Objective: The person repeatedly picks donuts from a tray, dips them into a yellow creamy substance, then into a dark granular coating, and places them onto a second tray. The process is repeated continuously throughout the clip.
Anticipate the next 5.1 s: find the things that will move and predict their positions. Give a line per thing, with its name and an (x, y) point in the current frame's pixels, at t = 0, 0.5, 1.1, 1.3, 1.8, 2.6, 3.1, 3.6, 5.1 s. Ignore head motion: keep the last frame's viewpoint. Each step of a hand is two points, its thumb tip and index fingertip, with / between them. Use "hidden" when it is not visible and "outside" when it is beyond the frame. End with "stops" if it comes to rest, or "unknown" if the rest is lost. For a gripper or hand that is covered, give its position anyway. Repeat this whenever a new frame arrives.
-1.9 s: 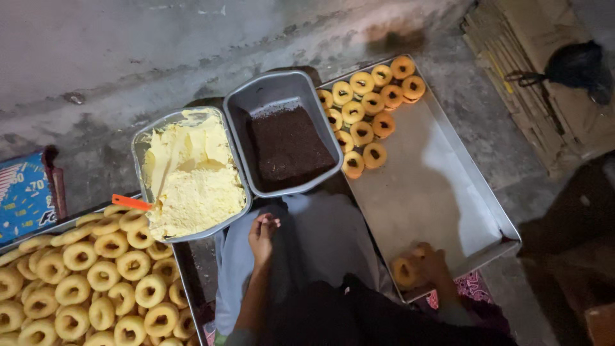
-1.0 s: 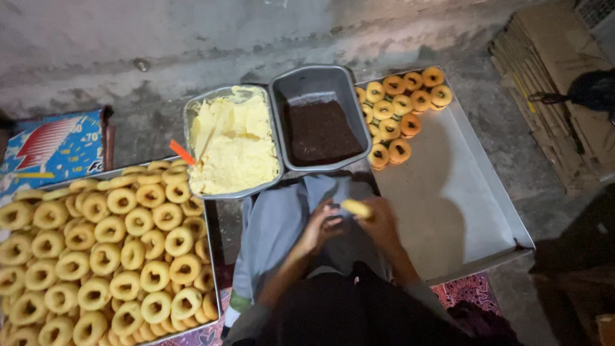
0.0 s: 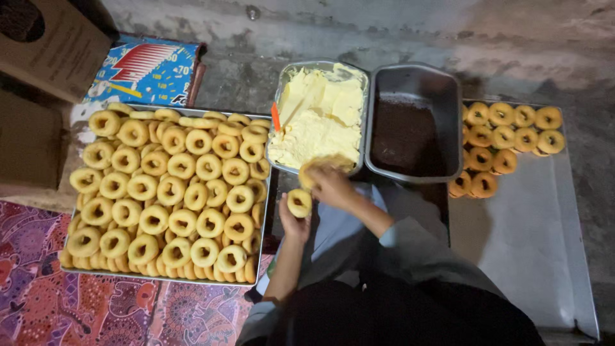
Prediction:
gray tub of chocolate sprinkles: (414, 123) (414, 123) (414, 123) (414, 123) (414, 123) (414, 123) (414, 123) (414, 123) (427, 117)
golden ring donut: (311, 175) (308, 169) (327, 173) (357, 159) (417, 137) (433, 121) (466, 141) (516, 177) (509, 181)
golden ring donut: (299, 203) (302, 192) (320, 187) (340, 178) (391, 138) (406, 131) (464, 143) hidden hidden
left hand: (283, 195)/(298, 191) (287, 190)/(297, 181) (307, 184)/(319, 177) (327, 177)/(337, 171) (391, 140)/(387, 144) (397, 132)/(405, 127) (424, 138)/(422, 133) (362, 208)/(358, 196) (358, 201)/(350, 194)
right hand: (316, 185)/(308, 171) (311, 181)/(304, 171) (331, 186)/(326, 175) (365, 168)/(364, 156) (428, 132)/(425, 129) (438, 133)/(441, 119) (486, 141)/(475, 135) (524, 167)/(523, 168) (408, 171)/(410, 166)

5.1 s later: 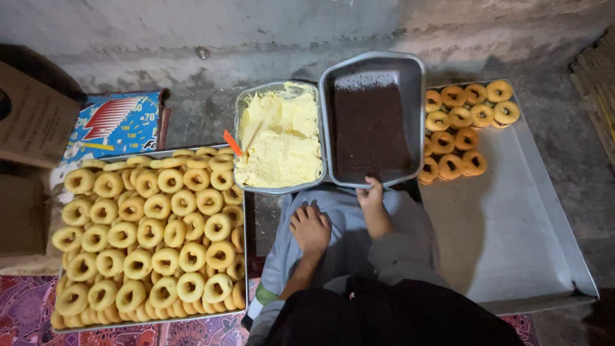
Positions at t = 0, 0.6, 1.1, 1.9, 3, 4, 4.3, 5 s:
gray tub of chocolate sprinkles: (373, 119) (383, 118) (370, 130) (365, 137) stops
golden ring donut: (217, 227) (217, 227) (213, 232) (284, 240) (262, 208) (266, 215) (269, 210) (300, 198)
golden ring donut: (220, 255) (220, 255) (248, 245) (295, 228) (272, 188) (261, 202) (285, 167) (306, 178)
left hand: (321, 214)/(312, 209) (322, 217)/(313, 209) (211, 230)/(194, 245) (280, 241)/(273, 226) (242, 210)/(256, 199) (249, 216)/(262, 203) (250, 216)/(263, 204) (285, 200)/(297, 191)
right hand: (367, 174)/(369, 168) (369, 169)/(368, 164) (362, 176)/(364, 169) (297, 222)/(292, 217) (273, 187)/(268, 176) (270, 210)/(264, 205) (284, 179)/(278, 175) (315, 190)/(312, 183)

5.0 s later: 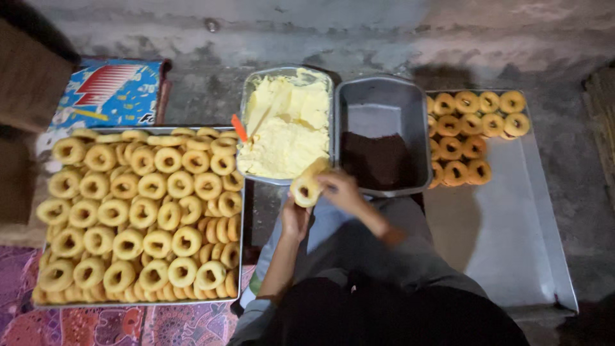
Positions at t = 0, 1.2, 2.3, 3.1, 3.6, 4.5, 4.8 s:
golden ring donut: (305, 192) (409, 161) hidden hidden hidden hidden hidden
golden ring donut: (316, 174) (412, 158) (489, 147) stops
golden ring donut: (210, 275) (210, 275) (195, 280) (185, 270) (289, 233) (283, 176) (286, 164)
golden ring donut: (182, 272) (182, 272) (182, 272) (174, 278) (272, 240) (260, 211) (264, 210)
left hand: (290, 193)/(303, 185) (382, 156)/(382, 157) (207, 273)/(207, 281) (184, 270)/(159, 286) (270, 238)/(267, 227) (239, 206)/(253, 200) (242, 207)/(263, 199)
right hand: (323, 187)/(321, 179) (432, 159)/(424, 155) (492, 143)/(522, 142) (400, 202)/(405, 193) (299, 223)/(295, 223) (272, 193)/(269, 185) (279, 178)/(273, 172)

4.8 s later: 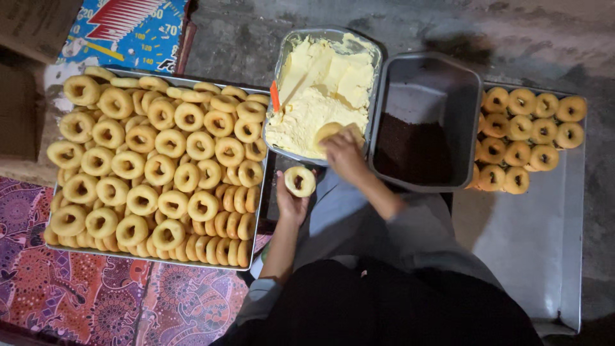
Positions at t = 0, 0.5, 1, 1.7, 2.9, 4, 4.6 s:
golden ring donut: (330, 136) (335, 136) (346, 166) (450, 149) (549, 171) (534, 194) (534, 194)
golden ring donut: (299, 182) (301, 180) (333, 176) (424, 133) hidden hidden hidden
golden ring donut: (203, 206) (203, 206) (203, 206) (203, 206) (203, 206) (203, 206) (326, 171)
golden ring donut: (168, 235) (168, 235) (168, 235) (168, 235) (168, 235) (162, 222) (290, 189)
left hand: (278, 175)/(300, 170) (277, 174)/(300, 169) (312, 166)/(329, 161) (405, 134)/(403, 130) (292, 170)/(290, 165) (165, 224)/(135, 241) (290, 184)/(292, 180)
right hand: (325, 153)/(320, 146) (329, 150)/(325, 142) (346, 182)/(342, 171) (450, 150)/(452, 144) (558, 169)/(561, 170) (482, 210)/(489, 206) (322, 187)/(325, 169)

